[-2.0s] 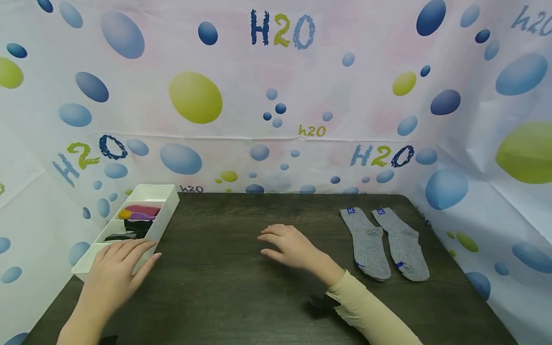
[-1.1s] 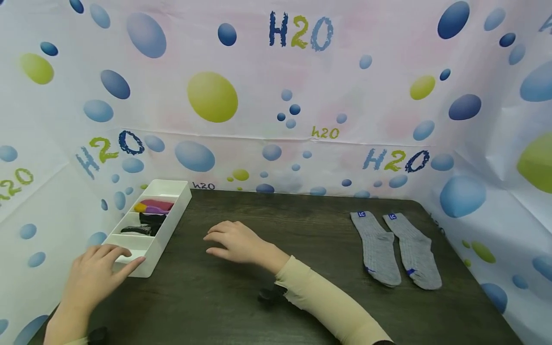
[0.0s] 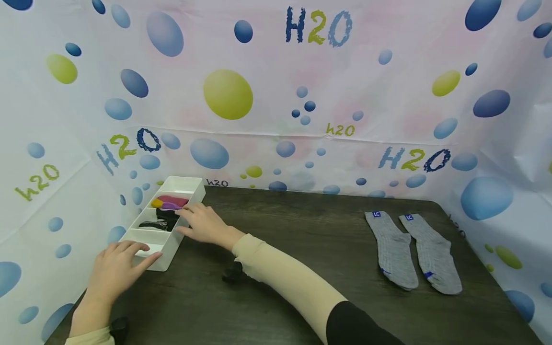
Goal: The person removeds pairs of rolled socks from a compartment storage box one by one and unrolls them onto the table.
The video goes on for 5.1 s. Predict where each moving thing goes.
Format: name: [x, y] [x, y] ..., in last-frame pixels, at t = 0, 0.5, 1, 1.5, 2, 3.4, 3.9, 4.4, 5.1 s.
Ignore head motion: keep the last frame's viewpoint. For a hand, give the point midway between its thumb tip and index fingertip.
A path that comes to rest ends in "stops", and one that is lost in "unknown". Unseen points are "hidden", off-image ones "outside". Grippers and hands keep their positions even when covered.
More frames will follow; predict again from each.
black and white striped sock: [161, 221] [161, 221] [161, 221] [160, 219] [157, 221] [150, 217] [157, 212] [171, 215] [196, 214]
right hand: [174, 222] [168, 217] [167, 223] [166, 225] [166, 225] [161, 213] [168, 209] [182, 212] [205, 211]

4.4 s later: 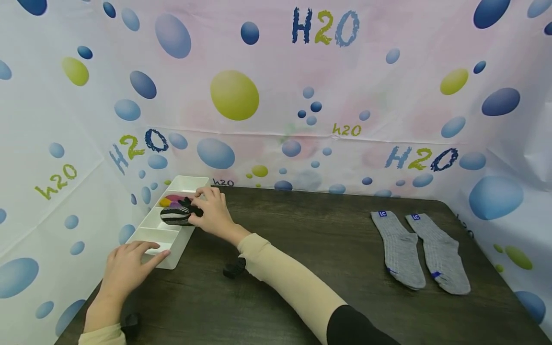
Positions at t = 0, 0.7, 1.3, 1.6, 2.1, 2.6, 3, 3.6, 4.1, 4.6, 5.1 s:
black and white striped sock: [179, 214] [203, 214] [234, 215] [249, 215] [270, 220] [277, 227] [277, 228] [279, 228] [286, 229] stops
left hand: [162, 251] [162, 251] [162, 252] [162, 252] [162, 251] [162, 248] [205, 233] [269, 227] [276, 226] [278, 227] [276, 232]
right hand: [189, 211] [213, 210] [242, 211] [257, 211] [277, 217] [287, 224] [286, 226] [288, 227] [292, 223] [298, 217] [297, 230]

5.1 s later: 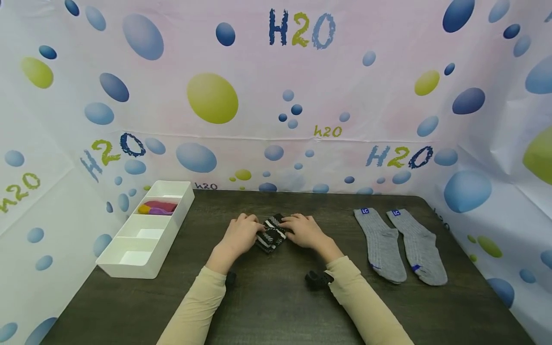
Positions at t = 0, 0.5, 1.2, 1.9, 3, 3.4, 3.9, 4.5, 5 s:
black and white striped sock: [271, 235] [277, 238] [279, 249] [281, 247] [287, 248] [287, 242] [286, 239] stops
left hand: [260, 235] [264, 240] [269, 248] [279, 239] [295, 229] [293, 216] [294, 209] [293, 205] [291, 196]
right hand: [281, 231] [288, 241] [291, 265] [282, 278] unknown

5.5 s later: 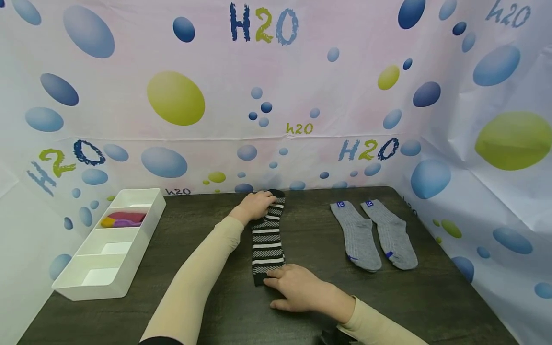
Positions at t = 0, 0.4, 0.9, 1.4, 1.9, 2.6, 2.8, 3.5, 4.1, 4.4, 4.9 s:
black and white striped sock: [267, 237] [267, 239] [268, 231] [265, 229] [264, 232] [268, 241] [273, 244] [279, 250] [303, 250] [315, 248] [323, 247]
left hand: [272, 206] [260, 207] [243, 215] [232, 236] [238, 263] [255, 299] [264, 308] [278, 322] [312, 334] [328, 332] [341, 329]
right hand: [266, 295] [270, 284] [294, 262] [301, 241] [296, 220] [284, 213] [281, 216] [279, 217] [298, 219] [308, 217] [315, 215]

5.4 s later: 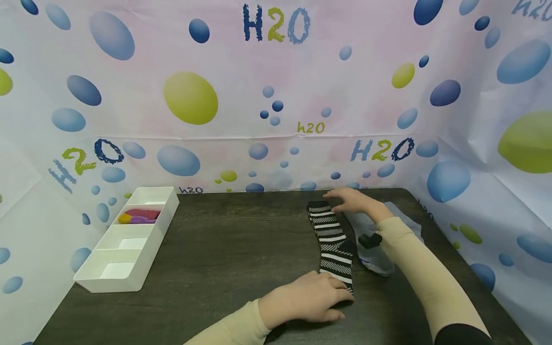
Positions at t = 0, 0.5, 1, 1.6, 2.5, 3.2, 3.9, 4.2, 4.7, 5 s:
black and white striped sock: [333, 248] [333, 248] [333, 248] [333, 246] [331, 243] [341, 257] [315, 249] [309, 251] [311, 256] [313, 261]
left hand: [348, 311] [335, 293] [327, 297] [330, 292] [331, 292] [335, 294] [299, 284] [292, 292] [290, 302] [290, 307]
right hand: [327, 204] [325, 203] [324, 204] [326, 203] [324, 203] [330, 199] [307, 191] [297, 194] [293, 201] [294, 204]

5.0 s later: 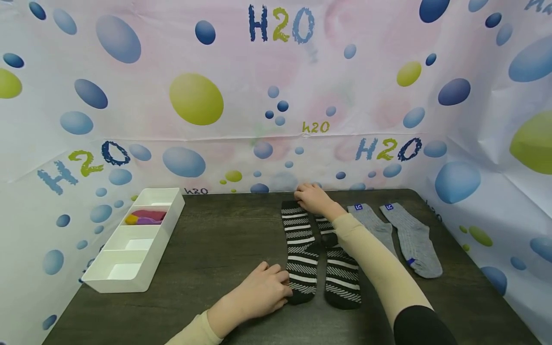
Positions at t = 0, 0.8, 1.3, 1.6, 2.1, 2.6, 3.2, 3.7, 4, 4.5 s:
left hand: [288, 302] [270, 282] [235, 258] [212, 241] [158, 226] [137, 235] [133, 257] [137, 261] stops
right hand: [298, 202] [297, 205] [275, 215] [256, 222] [233, 234] [208, 243] [190, 235] [166, 222] [157, 218] [153, 220]

